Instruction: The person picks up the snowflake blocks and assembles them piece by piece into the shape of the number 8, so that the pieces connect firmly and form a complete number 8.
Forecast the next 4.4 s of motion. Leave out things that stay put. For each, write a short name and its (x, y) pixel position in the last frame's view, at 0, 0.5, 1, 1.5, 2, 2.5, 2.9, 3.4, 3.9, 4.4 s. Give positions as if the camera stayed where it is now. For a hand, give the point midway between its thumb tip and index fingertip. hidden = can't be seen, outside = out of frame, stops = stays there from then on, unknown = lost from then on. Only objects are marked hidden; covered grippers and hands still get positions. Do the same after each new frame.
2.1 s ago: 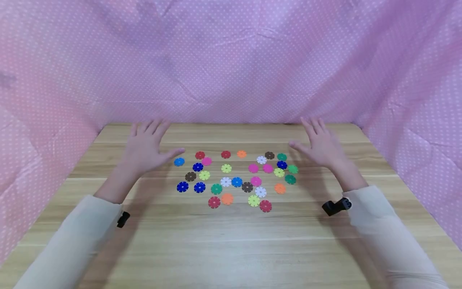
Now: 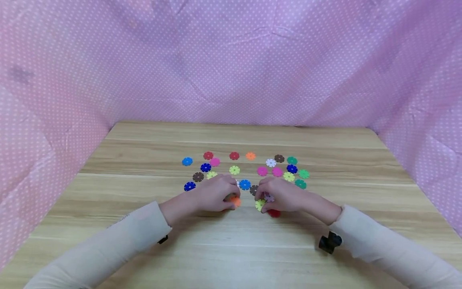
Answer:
orange snowflake block: (235, 201) (235, 201) (238, 194) (241, 189) (241, 191) (239, 194) (242, 197) (246, 196) (240, 196) (236, 195)
yellow snowflake block: (260, 206) (258, 206) (254, 192) (251, 186) (249, 187) (246, 190) (247, 190) (251, 188) (246, 188) (241, 186)
left hand: (236, 206) (236, 207) (238, 193) (240, 188) (240, 190) (237, 193) (239, 195) (244, 194) (239, 194) (233, 192)
right hand: (258, 209) (255, 211) (252, 194) (250, 187) (247, 190) (245, 191) (247, 191) (250, 187) (251, 188) (253, 194)

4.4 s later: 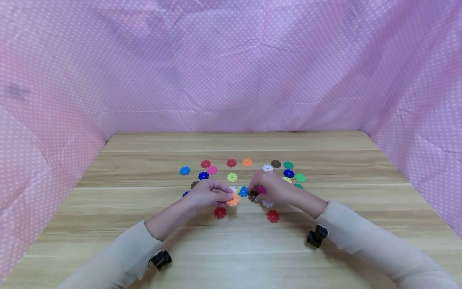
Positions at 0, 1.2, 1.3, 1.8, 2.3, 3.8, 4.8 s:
orange snowflake block: (233, 200) (231, 202) (231, 202) (232, 203) (232, 201) (238, 207) (234, 215)
yellow snowflake block: (238, 191) (237, 193) (237, 194) (239, 196) (238, 195) (241, 197) (236, 203)
brown snowflake block: (253, 196) (249, 186) (248, 186) (246, 190) (245, 192) (244, 190) (241, 193)
right hand: (250, 198) (247, 189) (247, 186) (245, 189) (243, 189) (246, 190) (243, 193)

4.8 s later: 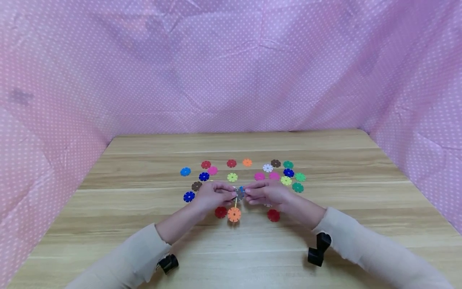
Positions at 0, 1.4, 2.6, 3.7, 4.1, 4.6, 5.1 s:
orange snowflake block: (234, 214) (231, 214) (228, 216) (235, 216) (236, 225) (235, 222) (230, 216)
yellow snowflake block: (236, 202) (233, 201) (230, 204) (235, 203) (236, 212) (234, 209) (229, 204)
brown snowflake block: (240, 193) (235, 193) (235, 196) (238, 195) (239, 203) (237, 201) (231, 197)
red snowflake block: (274, 215) (265, 209) (243, 192) (242, 189) (243, 197) (241, 194) (236, 189)
right hand: (243, 193) (264, 209) (242, 192) (244, 187) (243, 196) (244, 189) (239, 193)

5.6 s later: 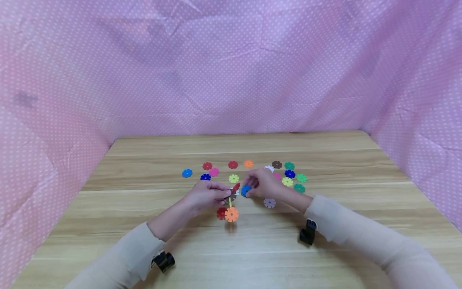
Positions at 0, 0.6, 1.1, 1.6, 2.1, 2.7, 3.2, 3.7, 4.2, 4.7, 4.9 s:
orange snowflake block: (232, 214) (231, 211) (228, 213) (226, 214) (233, 208) (251, 214) (257, 221) (258, 225) (255, 220) stops
yellow snowflake block: (230, 202) (230, 199) (229, 201) (229, 202) (232, 196) (246, 205) (249, 213) (248, 217) (247, 213) stops
brown snowflake block: (232, 195) (233, 193) (232, 194) (233, 196) (234, 191) (239, 201) (240, 209) (241, 213) (240, 208) stops
red snowflake block: (235, 189) (236, 186) (237, 189) (238, 190) (237, 185) (239, 192) (239, 200) (239, 204) (238, 200) stops
light blue snowflake block: (246, 191) (247, 179) (247, 182) (246, 185) (244, 179) (242, 182) (239, 191) (239, 194) (237, 190) stops
right hand: (243, 194) (247, 179) (246, 180) (244, 185) (242, 177) (242, 181) (237, 190) (237, 194) (252, 180) (261, 192) (260, 191)

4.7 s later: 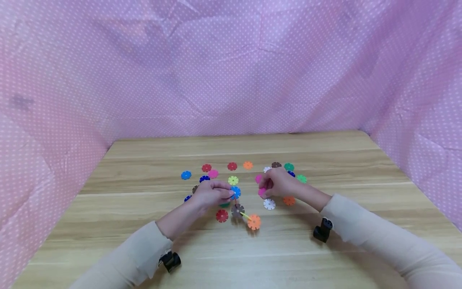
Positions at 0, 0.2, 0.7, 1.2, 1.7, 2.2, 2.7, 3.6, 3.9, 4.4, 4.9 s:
orange snowflake block: (253, 222) (253, 222) (252, 226) (251, 228) (252, 226) (259, 224) (256, 221) (252, 223) (252, 226) (253, 230) (249, 238)
yellow snowflake block: (245, 215) (244, 216) (243, 218) (242, 220) (243, 218) (249, 217) (246, 214) (242, 217) (243, 219) (243, 223) (241, 228)
brown snowflake block: (238, 211) (237, 211) (236, 213) (236, 216) (236, 214) (241, 214) (238, 210) (235, 213) (236, 215) (236, 216) (235, 221)
red snowflake block: (236, 202) (236, 203) (235, 205) (234, 206) (234, 205) (238, 206) (235, 203) (232, 204) (233, 206) (235, 207) (235, 212)
pink snowflake block: (263, 193) (261, 193) (246, 188) (241, 189) (240, 189) (241, 187) (238, 185) (236, 186) (238, 188) (241, 189) (243, 194)
white snowflake block: (269, 205) (269, 205) (269, 205) (269, 205) (269, 205) (269, 205) (269, 205) (265, 191) (256, 182) (250, 183) (250, 190)
right hand: (261, 194) (260, 193) (245, 187) (238, 191) (237, 190) (241, 186) (259, 188) (264, 191) (255, 182) (248, 182) (248, 189)

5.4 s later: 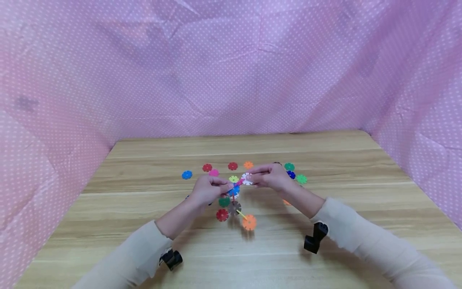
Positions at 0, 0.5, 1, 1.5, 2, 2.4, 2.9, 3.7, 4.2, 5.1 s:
orange snowflake block: (249, 222) (265, 217) (270, 226) (268, 229) (267, 227) (266, 225) (265, 224) (265, 222) (265, 224) (273, 218)
yellow snowflake block: (241, 214) (255, 213) (260, 225) (259, 229) (258, 228) (256, 226) (255, 225) (256, 224) (256, 225) (265, 223)
brown snowflake block: (235, 209) (247, 212) (252, 225) (250, 231) (249, 229) (247, 227) (246, 227) (247, 226) (247, 228) (257, 227)
red snowflake block: (233, 200) (242, 204) (245, 217) (243, 223) (241, 223) (240, 221) (239, 221) (240, 221) (240, 222) (249, 225)
light blue snowflake block: (234, 189) (237, 195) (239, 209) (236, 215) (234, 217) (232, 215) (232, 214) (233, 214) (234, 215) (240, 221)
pink snowflake block: (240, 183) (240, 186) (240, 200) (237, 206) (235, 206) (233, 205) (233, 205) (233, 205) (233, 206) (237, 212)
white snowflake block: (247, 179) (244, 180) (243, 192) (238, 196) (234, 196) (233, 195) (234, 196) (235, 195) (235, 196) (235, 202)
pink snowflake block: (260, 179) (260, 179) (260, 179) (260, 179) (260, 179) (260, 179) (259, 179) (244, 188) (242, 190) (240, 194)
left hand: (231, 187) (233, 195) (236, 208) (232, 196) (231, 198) (230, 197) (231, 196) (231, 196) (231, 196) (233, 203)
right hand: (246, 177) (245, 179) (243, 191) (239, 196) (241, 189) (255, 178) (258, 182) (241, 194) (238, 196) (239, 199)

